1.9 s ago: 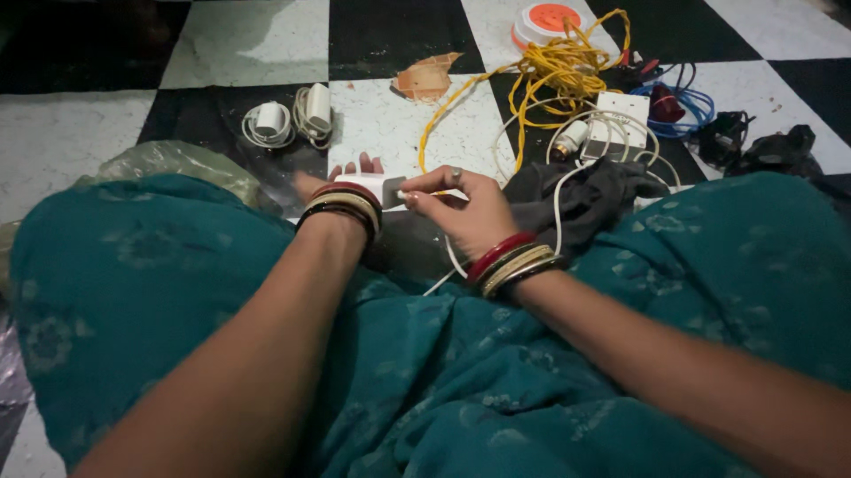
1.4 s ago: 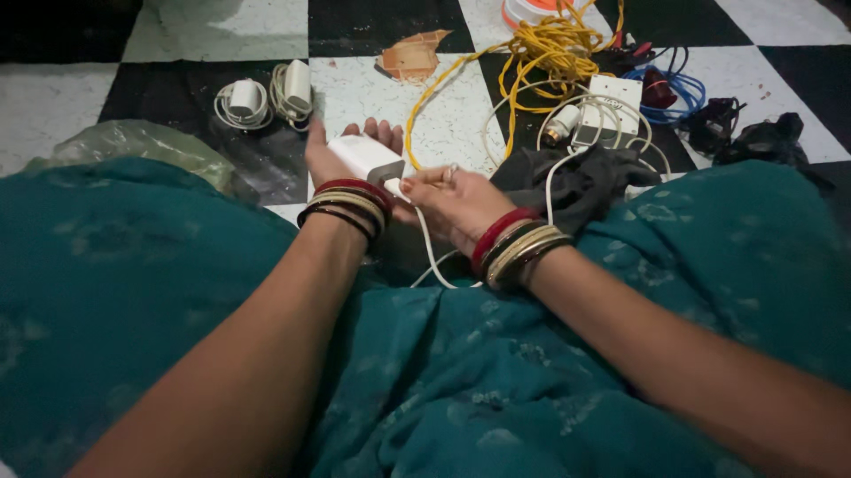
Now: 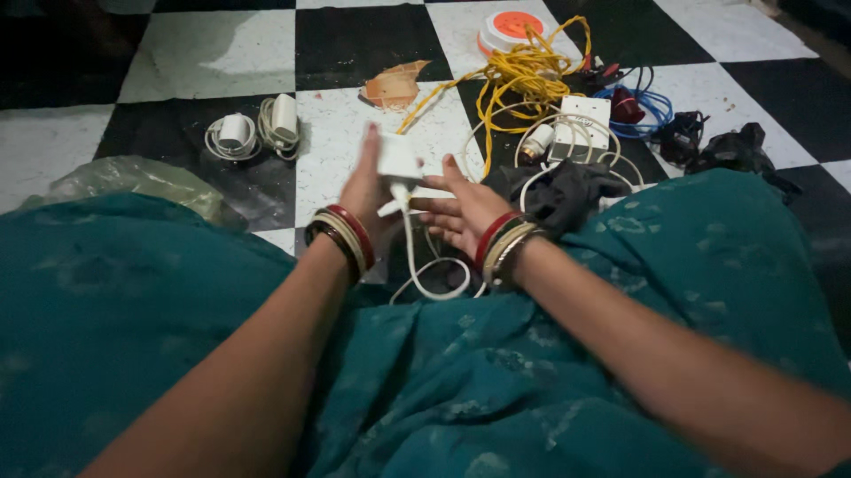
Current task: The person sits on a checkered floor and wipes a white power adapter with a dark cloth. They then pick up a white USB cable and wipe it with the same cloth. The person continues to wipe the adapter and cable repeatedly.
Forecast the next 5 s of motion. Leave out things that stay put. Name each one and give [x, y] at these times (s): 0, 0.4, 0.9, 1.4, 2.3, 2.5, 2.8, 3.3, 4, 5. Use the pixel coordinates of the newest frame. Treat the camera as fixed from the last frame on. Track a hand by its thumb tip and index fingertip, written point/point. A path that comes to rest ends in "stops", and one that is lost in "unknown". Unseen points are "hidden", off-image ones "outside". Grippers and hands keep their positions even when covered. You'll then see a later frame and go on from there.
white power adapter: [399, 157] [530, 129] [547, 129] [531, 123] [536, 137] [495, 219] [477, 231] [468, 223] [496, 165] [522, 132]
white USB cable: [418, 276] [470, 212] [464, 225] [370, 126] [475, 193] [444, 236] [437, 236] [431, 246] [490, 191] [498, 178]
left hand: [369, 123]/[414, 151] [500, 226]/[487, 193] [471, 252]/[467, 240] [359, 107]/[367, 91] [461, 200]/[433, 196] [456, 224]/[420, 220] [451, 202]/[426, 203] [452, 183]/[439, 184] [483, 186]/[476, 186] [481, 178]/[474, 196]
right hand: [449, 162]/[424, 185] [550, 118]/[527, 124] [575, 116]/[540, 128] [560, 88]/[505, 111] [566, 117]/[533, 134] [500, 203]/[498, 215] [469, 231]/[469, 211] [460, 225]/[476, 198] [518, 149]/[497, 163] [546, 115]/[493, 133]

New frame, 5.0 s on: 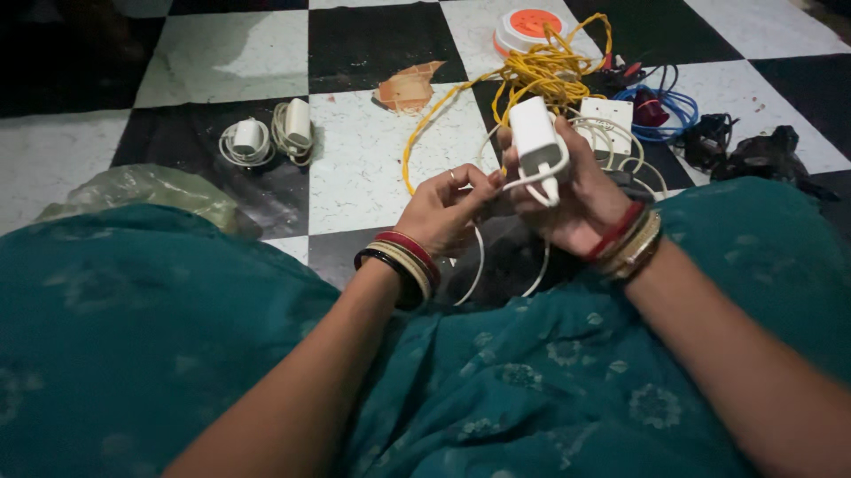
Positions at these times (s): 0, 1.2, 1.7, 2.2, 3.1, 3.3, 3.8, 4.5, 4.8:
white power adapter: [537, 138] [475, 252] [502, 211] [522, 173] [540, 145] [530, 152] [499, 223] [486, 229] [499, 202]
white USB cable: [512, 186] [449, 240] [491, 246] [518, 205] [533, 185] [519, 194] [473, 239] [477, 236] [489, 238]
left hand: [495, 186]/[487, 204] [455, 197]/[449, 205] [488, 195]/[481, 188] [502, 200]/[503, 198] [509, 196]/[486, 231] [489, 191]/[468, 215] [453, 222]/[439, 213] [460, 197]/[458, 192] [481, 195]/[482, 183]
right hand: [563, 121]/[507, 139] [471, 258]/[466, 216] [495, 213]/[494, 194] [540, 172]/[521, 173] [569, 141]/[527, 147] [559, 139]/[510, 146] [517, 218]/[498, 229] [479, 239]/[484, 214] [489, 213]/[484, 206]

